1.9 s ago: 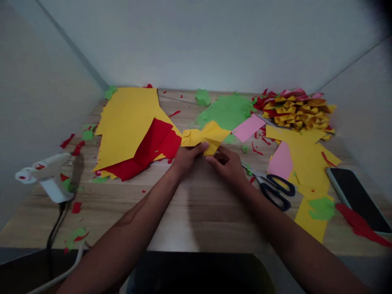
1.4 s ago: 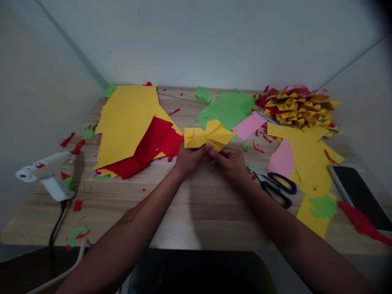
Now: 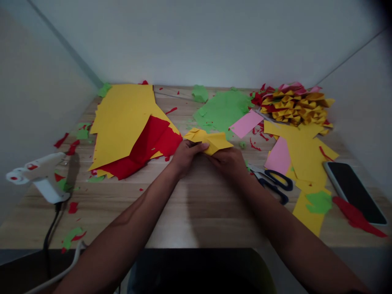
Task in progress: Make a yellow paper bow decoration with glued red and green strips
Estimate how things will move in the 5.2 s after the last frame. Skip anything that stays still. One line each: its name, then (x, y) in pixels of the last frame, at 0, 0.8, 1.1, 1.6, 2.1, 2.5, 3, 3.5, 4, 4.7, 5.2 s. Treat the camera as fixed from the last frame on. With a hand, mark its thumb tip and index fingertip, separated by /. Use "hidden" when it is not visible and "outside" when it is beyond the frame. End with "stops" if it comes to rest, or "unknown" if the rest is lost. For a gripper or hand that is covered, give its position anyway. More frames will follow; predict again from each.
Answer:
folded yellow paper: (208, 140) (206, 144) (209, 151) (205, 145) (205, 146) (210, 134) (209, 135) (214, 134) (214, 136) (212, 140) (215, 149)
left hand: (211, 144)/(212, 143) (204, 151)/(207, 146) (212, 151)/(211, 144) (202, 136)/(205, 140) (200, 135)/(193, 138) (200, 137)/(190, 135) (198, 142)/(198, 144) (209, 148)/(199, 143) (209, 142)/(200, 133) (214, 147)/(211, 147) (205, 145)/(208, 150)
right hand: (205, 155)/(206, 161) (227, 135)/(223, 129) (215, 145)/(216, 135) (217, 144)/(220, 149) (223, 138)/(223, 141) (216, 142)/(218, 147) (224, 137)/(227, 125) (215, 142)/(230, 123) (218, 141)/(221, 141) (216, 142)/(219, 146) (235, 132)/(224, 129)

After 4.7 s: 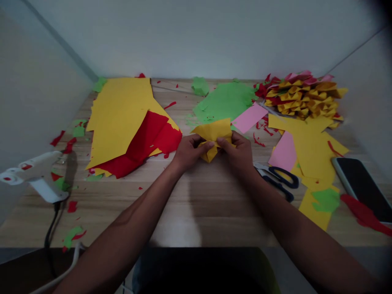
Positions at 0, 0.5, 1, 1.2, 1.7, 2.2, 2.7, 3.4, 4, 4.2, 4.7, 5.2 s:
folded yellow paper: (213, 137) (216, 146) (210, 136) (208, 140) (207, 131) (205, 128) (210, 135) (209, 130) (203, 130) (203, 133) (210, 121) (213, 129)
left hand: (215, 145)/(211, 145) (205, 142)/(208, 147) (188, 122)/(192, 121) (208, 137)/(198, 127) (199, 130)/(182, 124) (200, 132)/(188, 129) (203, 136)/(195, 131) (200, 132)/(197, 130) (194, 129)/(186, 130) (192, 128)/(185, 129) (204, 134)/(195, 131) (211, 138)/(206, 142)
right hand: (217, 139)/(220, 143) (237, 128)/(226, 125) (219, 137)/(228, 125) (212, 145)/(220, 126) (223, 137)/(235, 117) (215, 141)/(228, 117) (214, 143)/(216, 139) (217, 140)/(216, 135) (220, 137)/(220, 132) (203, 154)/(206, 162) (213, 141)/(212, 146) (218, 140)/(217, 147)

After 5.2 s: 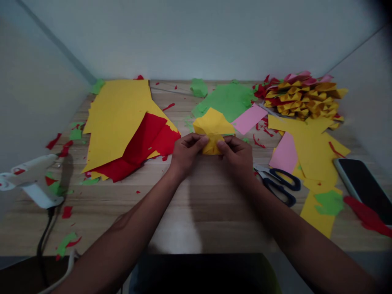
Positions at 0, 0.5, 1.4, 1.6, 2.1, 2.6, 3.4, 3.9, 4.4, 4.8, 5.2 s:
left hand: (211, 139)/(206, 143) (215, 144)/(211, 143) (213, 141)/(209, 141) (214, 146)/(210, 140) (216, 149)/(210, 145) (210, 139)/(209, 138) (215, 147)/(213, 145) (215, 146)/(207, 149) (210, 144)/(209, 141) (211, 144)/(209, 139) (207, 139)/(202, 137)
right hand: (218, 141)/(217, 148) (215, 143)/(215, 143) (214, 144)/(212, 140) (215, 143)/(213, 136) (212, 148)/(211, 139) (212, 144)/(214, 146) (211, 146)/(215, 148) (212, 147)/(215, 148) (220, 140)/(221, 142) (216, 142)/(218, 145) (215, 143)/(215, 148)

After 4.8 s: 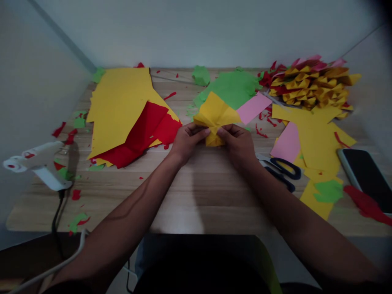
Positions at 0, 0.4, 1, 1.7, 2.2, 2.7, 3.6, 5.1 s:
folded yellow paper: (215, 118) (216, 116) (218, 119) (212, 106) (176, 172) stops
white hot glue gun: (40, 163) (40, 163) (40, 163) (40, 163) (40, 163) (48, 156) (246, 171) (106, 170)
left hand: (212, 131)/(210, 128) (208, 127)/(203, 125) (208, 127)/(201, 124) (200, 119)/(197, 115) unknown
right hand: (217, 130)/(219, 133) (216, 131)/(216, 136) (214, 132)/(217, 136) (215, 144)/(209, 144) (63, 220)/(79, 208) outside/(53, 173) (234, 179)/(227, 175) (74, 205)/(85, 183)

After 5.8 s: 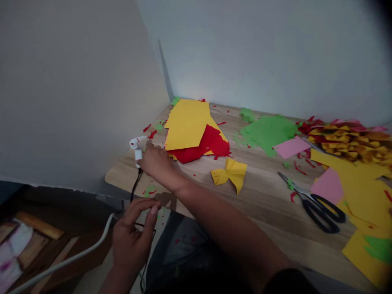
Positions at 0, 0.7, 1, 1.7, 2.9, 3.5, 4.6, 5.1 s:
folded yellow paper: (230, 174) (238, 173) (246, 174) (259, 146) (260, 149) (263, 155) (252, 161) (249, 159)
left hand: (154, 210)/(159, 211) (226, 178)/(223, 169) (232, 174)/(230, 167) (256, 138)/(247, 136) (260, 150)/(256, 142) (257, 146)/(255, 141) (259, 146)/(257, 147) (255, 143)/(254, 143)
right hand: (139, 158)/(148, 149) (236, 170)/(228, 160) (238, 169)/(235, 165) (256, 148)/(259, 141) (262, 148)/(258, 148) (260, 148)/(259, 142) (261, 155)/(256, 152) (260, 156)/(252, 153)

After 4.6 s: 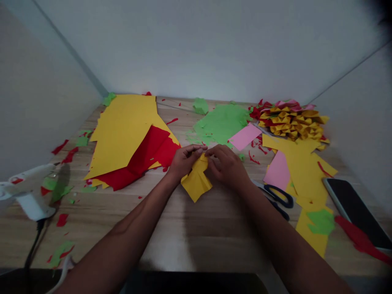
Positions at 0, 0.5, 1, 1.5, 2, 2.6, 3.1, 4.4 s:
folded yellow paper: (197, 176) (196, 172) (195, 173) (203, 171) (203, 170) (202, 165) (203, 159) (206, 169)
right hand: (211, 160)/(206, 158) (212, 160)/(203, 159) (206, 161)/(205, 160) (208, 157)/(211, 159) (209, 157)/(208, 157) (209, 157)/(206, 150) (211, 154)/(206, 148) (211, 158)/(206, 156)

